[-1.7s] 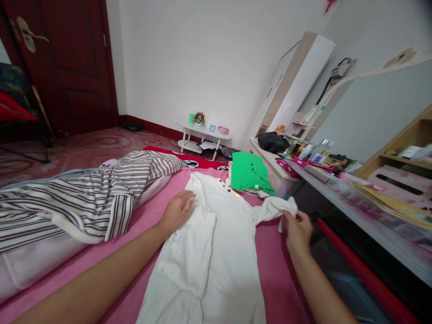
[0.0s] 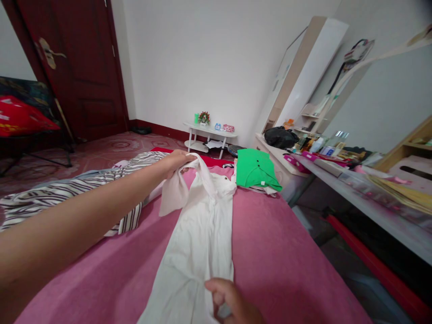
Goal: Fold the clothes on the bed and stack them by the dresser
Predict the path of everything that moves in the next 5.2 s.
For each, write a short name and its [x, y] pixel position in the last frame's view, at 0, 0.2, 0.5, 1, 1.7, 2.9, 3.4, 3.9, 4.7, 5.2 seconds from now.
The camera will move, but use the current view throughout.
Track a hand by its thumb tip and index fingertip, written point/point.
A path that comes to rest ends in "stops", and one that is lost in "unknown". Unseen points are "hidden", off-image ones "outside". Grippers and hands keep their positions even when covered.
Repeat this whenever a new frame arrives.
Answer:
white long-sleeved shirt: [201, 238] [200, 235] [202, 233] [201, 238] [205, 238] [199, 266] [193, 262] [194, 263] [198, 251] [202, 248]
left hand: [198, 160]/[193, 165] [182, 169]/[177, 172] [169, 176]/[170, 177] [112, 175]/[120, 177] unknown

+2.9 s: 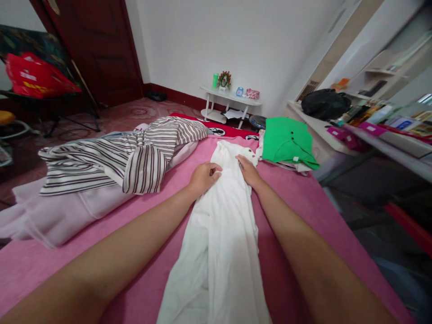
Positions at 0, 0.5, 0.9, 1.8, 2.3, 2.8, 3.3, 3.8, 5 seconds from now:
white long-sleeved shirt: [221, 229] [220, 228] [220, 228] [226, 219] [234, 219] [240, 228] [237, 198] [235, 201] [252, 207]
left hand: [220, 174]/[221, 171] [220, 176]/[222, 171] [219, 173]/[222, 171] [190, 251]/[216, 236] [167, 292]/[201, 294] [199, 317]/[207, 314] [227, 170]/[218, 163] [216, 188]/[216, 179] [237, 214]/[249, 194]
right hand: [239, 167]/[235, 158] [244, 298]/[225, 281] [237, 203]/[230, 197] [243, 249]/[232, 224] [252, 274]/[237, 251] [273, 286]/[259, 278] [262, 182]/[257, 183] [262, 182]/[265, 175] [280, 228]/[285, 194]

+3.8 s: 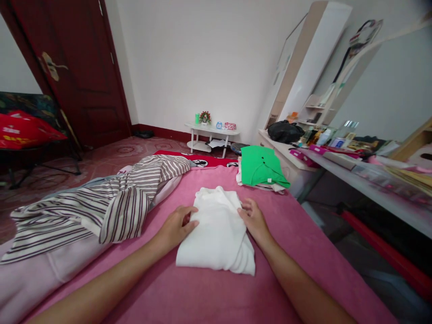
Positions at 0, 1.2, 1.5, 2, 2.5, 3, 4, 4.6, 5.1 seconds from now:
white long-sleeved shirt: [217, 232] [222, 236] [220, 234] [217, 235] [215, 234] [219, 238] [224, 242] stops
left hand: [197, 221]/[198, 211] [209, 246]/[219, 224] [217, 240]/[220, 219] [207, 189]/[201, 189] [204, 186]/[200, 188] [225, 205]/[222, 202] unknown
right hand: [240, 208]/[243, 200] [248, 253]/[248, 219] [222, 241]/[222, 215] [234, 191]/[238, 193] [240, 192]/[242, 190] [240, 195]/[239, 200] [234, 197]/[235, 195] [240, 190]/[241, 188] [242, 193]/[241, 195]

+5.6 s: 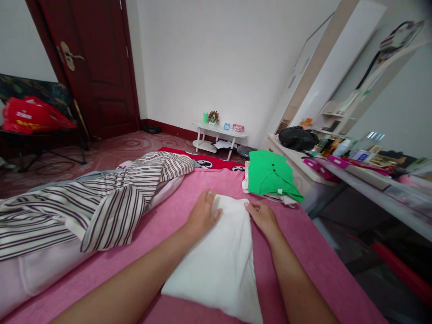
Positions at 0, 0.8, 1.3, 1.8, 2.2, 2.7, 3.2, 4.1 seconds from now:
white long-sleeved shirt: [219, 255] [231, 179] [215, 204] [217, 204] [216, 207] [210, 204] [212, 203] [221, 209]
left hand: [219, 210]/[216, 192] [207, 187]/[211, 189] [196, 193]/[200, 190] [219, 214]/[223, 199] [216, 212]/[220, 202] [188, 192]/[191, 188] [191, 188]/[186, 199] [222, 211]/[228, 199]
right hand: [247, 204]/[249, 207] [259, 198]/[255, 195] [240, 205]/[234, 203] [228, 196]/[226, 195] [219, 183]/[218, 175] [222, 197]/[228, 189] [235, 202]/[242, 197] [232, 194]/[229, 191]

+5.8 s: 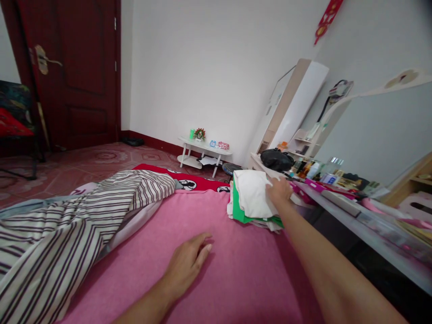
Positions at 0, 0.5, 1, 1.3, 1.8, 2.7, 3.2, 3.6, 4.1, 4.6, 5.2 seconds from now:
left hand: [210, 245]/[213, 235] [210, 245]/[213, 237] [204, 250]/[211, 243] [202, 255]/[207, 260] [202, 254]/[206, 260] [203, 252]/[207, 256] [203, 252]/[207, 257] [203, 252]/[207, 258] [203, 253]/[207, 257] [204, 253]/[208, 258] [181, 262]/[191, 259]
right hand: [267, 183]/[270, 178] [240, 189]/[245, 182] [221, 236]/[221, 222] [217, 248]/[217, 233] [217, 247]/[217, 234] [220, 243]/[217, 234] stops

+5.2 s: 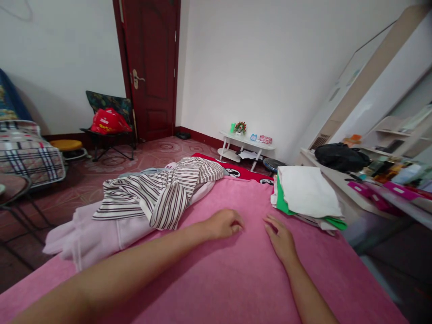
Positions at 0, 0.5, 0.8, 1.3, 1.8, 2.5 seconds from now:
black-and-white striped shirt: [161, 191] [166, 190] [170, 192] [209, 237] [219, 237] [266, 246]
left hand: [237, 224]/[244, 225] [188, 178]/[179, 175] [203, 168]/[200, 169] outside/[296, 300] outside [227, 224]/[231, 221]
right hand: [267, 224]/[264, 218] [267, 224]/[264, 219] [267, 224]/[264, 219] [286, 221]/[280, 219] [284, 222]/[284, 223] [291, 220]/[288, 220]

